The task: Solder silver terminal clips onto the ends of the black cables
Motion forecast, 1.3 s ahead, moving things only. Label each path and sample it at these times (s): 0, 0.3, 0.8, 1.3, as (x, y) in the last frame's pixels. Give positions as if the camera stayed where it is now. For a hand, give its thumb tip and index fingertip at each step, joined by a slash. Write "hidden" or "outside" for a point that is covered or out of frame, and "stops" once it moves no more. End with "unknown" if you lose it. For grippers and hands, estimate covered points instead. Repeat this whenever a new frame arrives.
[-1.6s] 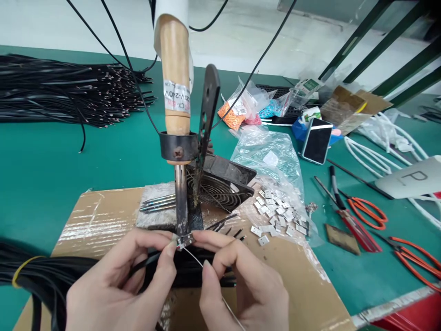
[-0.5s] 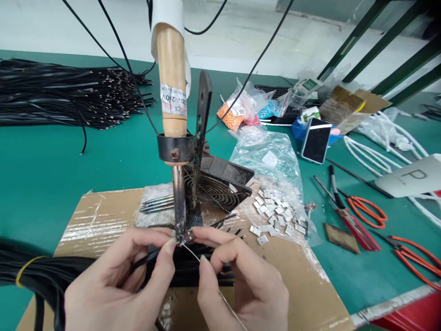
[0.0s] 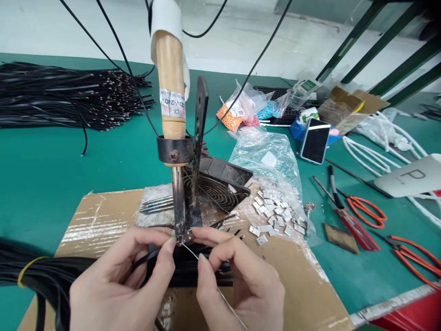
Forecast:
left hand: (180, 241)/(165, 247) (169, 242)/(161, 245) (168, 244)/(166, 246) (169, 246)/(167, 250)
right hand: (203, 260)/(203, 283) (202, 259)/(202, 283) (203, 255)/(203, 280) (201, 255)/(200, 274)

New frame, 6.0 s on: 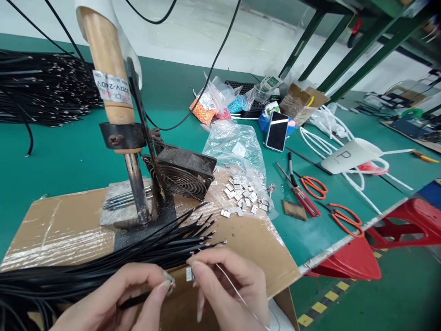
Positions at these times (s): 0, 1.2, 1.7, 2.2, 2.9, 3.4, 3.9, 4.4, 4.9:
thin silver solder wire: (236, 291) (221, 288) (204, 255) (168, 262) (172, 252) stops
silver terminal clip: (189, 274) (171, 285) (157, 260) (145, 237) (150, 230) (149, 228) (146, 226) (149, 229) (148, 230)
right hand: (190, 260)/(186, 269) (166, 278)/(167, 279) (205, 244)/(187, 234) (173, 242)/(172, 262) (169, 237)/(169, 257) (170, 237)/(168, 256) (167, 238)/(162, 256) stops

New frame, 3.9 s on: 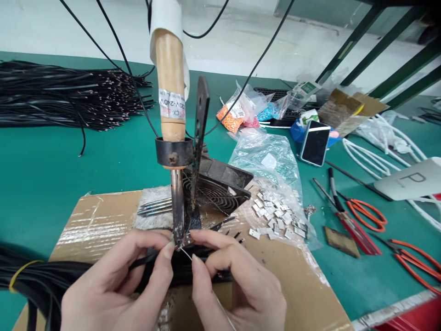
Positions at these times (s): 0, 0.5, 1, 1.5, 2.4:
thin silver solder wire: (206, 280) (205, 282) (205, 282) (207, 287) (206, 291)
right hand: (200, 260)/(197, 284) (200, 259)/(195, 284) (200, 258)/(195, 281) (199, 257)/(192, 277) (192, 257)/(188, 274)

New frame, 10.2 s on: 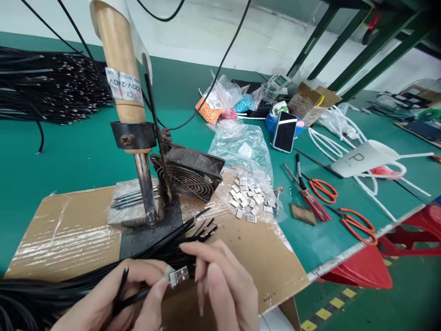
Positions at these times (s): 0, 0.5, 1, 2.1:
thin silver solder wire: (216, 283) (189, 267) (189, 259) (184, 258)
black cable with USB plug: hidden (117, 265) (115, 252) (115, 252)
silver terminal clip: (172, 280) (155, 243) (157, 229) (156, 228)
right hand: (204, 259)/(184, 251) (184, 251)/(184, 269) (181, 247)/(178, 259) (177, 241)/(173, 262)

